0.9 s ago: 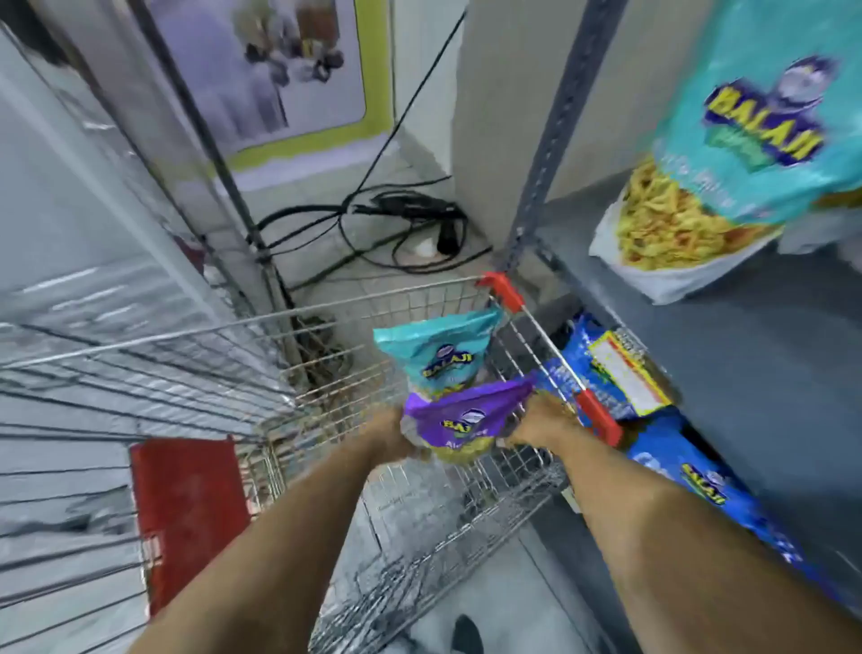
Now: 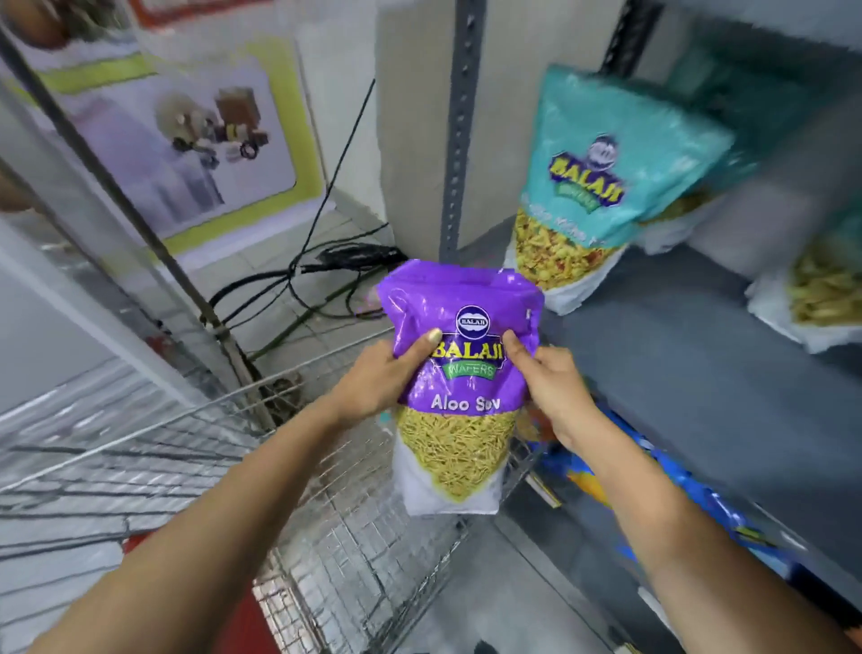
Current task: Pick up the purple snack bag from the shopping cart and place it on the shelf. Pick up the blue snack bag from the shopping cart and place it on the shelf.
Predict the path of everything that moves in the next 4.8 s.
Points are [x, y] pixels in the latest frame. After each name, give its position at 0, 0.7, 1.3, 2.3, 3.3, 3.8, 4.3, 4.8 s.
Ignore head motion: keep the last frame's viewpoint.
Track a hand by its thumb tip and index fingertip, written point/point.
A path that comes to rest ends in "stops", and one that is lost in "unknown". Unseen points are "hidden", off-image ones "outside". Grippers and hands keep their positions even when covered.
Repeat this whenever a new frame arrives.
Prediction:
purple Balaji Aloo Sev snack bag: [458, 384] outside outside hidden outside stops
teal Balaji Khatta Mitha snack bag: [405, 390] [405, 390] [405, 390] [400, 391] [535, 364] [854, 289] [813, 303] [823, 321]
left hand: [442, 328]/[441, 358] outside outside [387, 410]/[379, 399] [515, 284]/[503, 311] [834, 208]/[816, 234] [596, 315]/[587, 315] [586, 305]/[518, 245]
right hand: [504, 335]/[508, 377] outside outside [415, 393]/[425, 375] [567, 339]/[568, 344] outside [722, 384]/[773, 349] [704, 405]/[776, 372]

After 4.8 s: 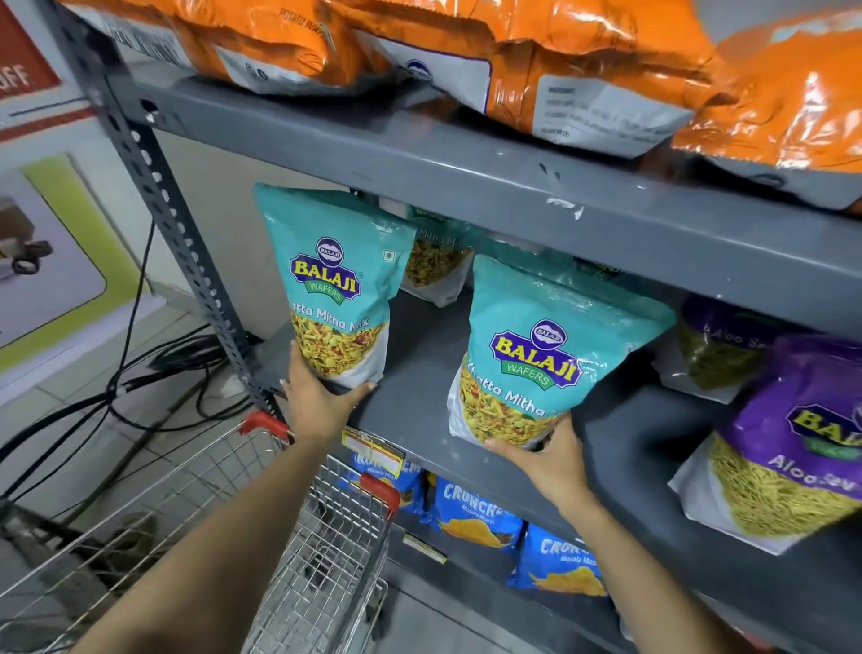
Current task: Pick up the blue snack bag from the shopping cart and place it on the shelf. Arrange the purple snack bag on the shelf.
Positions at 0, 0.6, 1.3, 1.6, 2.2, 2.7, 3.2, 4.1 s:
left hand: [376, 380]/[302, 338] [374, 384]/[298, 340] [405, 434]/[409, 433] [629, 511]/[615, 474] [766, 542]/[706, 462] [752, 555]/[698, 469] [761, 560]/[711, 470] [752, 559]/[694, 473]
right hand: [486, 447]/[532, 398] [485, 445]/[535, 397] [542, 476]/[584, 430] [799, 585]/[812, 582] outside outside outside outside

